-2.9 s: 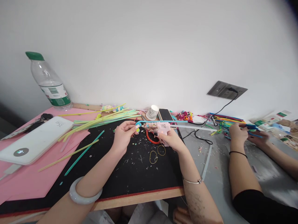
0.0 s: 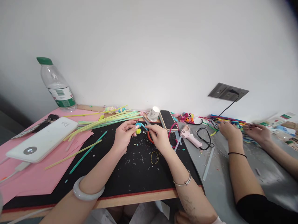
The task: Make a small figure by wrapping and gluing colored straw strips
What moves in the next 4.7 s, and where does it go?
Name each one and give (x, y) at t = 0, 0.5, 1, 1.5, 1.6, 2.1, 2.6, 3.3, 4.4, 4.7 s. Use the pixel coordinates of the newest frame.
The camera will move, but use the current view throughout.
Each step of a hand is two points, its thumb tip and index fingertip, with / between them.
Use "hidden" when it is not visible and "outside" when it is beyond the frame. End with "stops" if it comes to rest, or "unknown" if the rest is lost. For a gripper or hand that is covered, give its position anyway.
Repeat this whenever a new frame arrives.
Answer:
left hand: (139, 126)/(136, 123) (139, 126)/(136, 123) (139, 127)/(136, 124) (140, 128)/(138, 124) (141, 128)/(138, 124) (142, 128)/(139, 124) (141, 127)/(141, 126) (142, 132)/(141, 133) stops
right hand: (151, 130)/(144, 127) (149, 133)/(142, 129) (146, 134)/(141, 131) (145, 135)/(141, 132) (145, 135)/(141, 133) (144, 135)/(142, 134) (148, 133)/(144, 131) (150, 132)/(145, 131) (149, 134)/(144, 133) (148, 135)/(143, 134)

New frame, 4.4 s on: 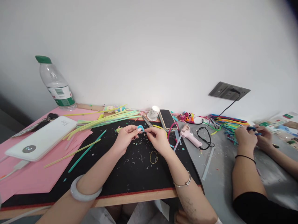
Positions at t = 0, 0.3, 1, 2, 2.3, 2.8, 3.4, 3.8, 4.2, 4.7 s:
small blue and white coiled piece: (140, 128) (140, 128) (140, 129) (143, 130) (143, 130) (143, 130) (144, 131) (146, 131) (145, 136) (144, 138)
long blue pipe cleaner strip: (143, 130) (143, 131) (153, 154) (146, 158) (146, 159) (145, 160) (145, 161) (147, 162) (157, 164) (161, 165)
left hand: (142, 129)/(141, 129) (142, 130)/(141, 130) (142, 129)/(140, 131) (144, 131)/(143, 133) (144, 131)/(143, 133) (145, 132)/(139, 135) (146, 133)/(140, 136) (144, 133)/(144, 129) (144, 138)/(147, 135) (144, 139)/(146, 138)
right hand: (148, 134)/(143, 132) (147, 134)/(142, 133) (146, 134)/(143, 134) (145, 132)/(147, 132) (145, 133)/(146, 133) (145, 133)/(146, 132) (146, 133)/(146, 132) (148, 133)/(147, 133) (147, 139)/(146, 138) (147, 139)/(146, 139)

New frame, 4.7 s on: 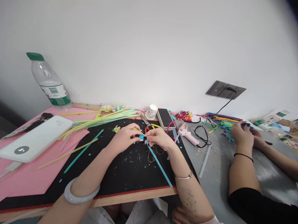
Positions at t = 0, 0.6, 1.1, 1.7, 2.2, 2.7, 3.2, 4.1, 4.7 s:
long blue pipe cleaner strip: (159, 163) (150, 165) (148, 165) (149, 167) (149, 164) (149, 163) (150, 162) (149, 163) (148, 163)
left hand: (141, 138)/(143, 137) (142, 137)/(142, 137) (141, 136)/(141, 136) (142, 137)/(142, 137) (143, 136)/(143, 131) (143, 134)/(143, 135) stops

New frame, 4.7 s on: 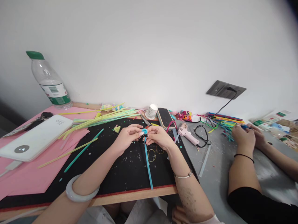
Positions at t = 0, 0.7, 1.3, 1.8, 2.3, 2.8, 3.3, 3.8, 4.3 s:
small blue and white coiled piece: (145, 131) (144, 131) (144, 131) (144, 130) (144, 131) (144, 133) (143, 133) (144, 133) (139, 126)
long blue pipe cleaner strip: (148, 162) (144, 160) (133, 158) (133, 158) (136, 158) (136, 161) (135, 161) (136, 162) (154, 149)
left hand: (144, 133)/(144, 134) (144, 133)/(143, 134) (144, 133)/(143, 134) (142, 132)/(142, 133) (143, 133)/(143, 132) (143, 133)/(143, 134) (143, 133)/(143, 134) (143, 134)/(143, 135) (139, 127)/(139, 129)
right hand: (145, 136)/(147, 134) (145, 134)/(147, 132) (144, 134)/(147, 131) (145, 133)/(147, 132) (145, 133)/(146, 132) (145, 134)/(146, 134) (147, 131)/(148, 134) (147, 131)/(148, 134) (148, 127)/(147, 130)

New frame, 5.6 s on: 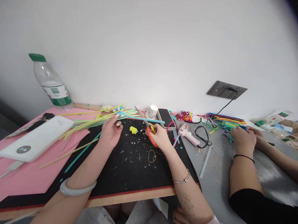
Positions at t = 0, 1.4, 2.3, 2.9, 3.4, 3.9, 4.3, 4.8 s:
small blue and white coiled piece: (119, 114) (126, 117) (127, 117) (124, 116) (126, 118) stops
long blue pipe cleaner strip: (142, 119) (150, 119) (157, 129) stops
orange and yellow scissors: (149, 127) (140, 130) (142, 130) (141, 127) (138, 129) stops
left hand: (119, 115)/(117, 115) (125, 119)/(123, 118) stops
right hand: (146, 131)/(152, 132) (139, 137)/(145, 137) (142, 135)/(146, 139) (138, 137)/(145, 134) (137, 136)/(144, 134) (138, 136)/(144, 134) (138, 136)/(143, 133) (137, 136)/(143, 137)

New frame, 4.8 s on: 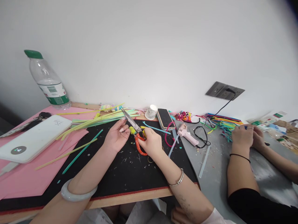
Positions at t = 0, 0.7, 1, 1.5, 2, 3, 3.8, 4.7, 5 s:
small blue and white coiled piece: (126, 118) (138, 123) (141, 127) (144, 128) (146, 127) stops
orange and yellow scissors: (137, 129) (148, 130) (147, 134) stops
left hand: (125, 120)/(123, 120) (138, 126)/(138, 126) (141, 128)/(141, 129) (142, 130)/(143, 131) (138, 134)/(136, 127) (135, 123)/(135, 126) (139, 129)/(137, 124) stops
right hand: (137, 136)/(143, 137) (150, 129)/(150, 126) (144, 132)/(142, 125) (144, 131)/(142, 127) (147, 130)/(145, 126) (146, 130)/(144, 126) (148, 128)/(147, 125) stops

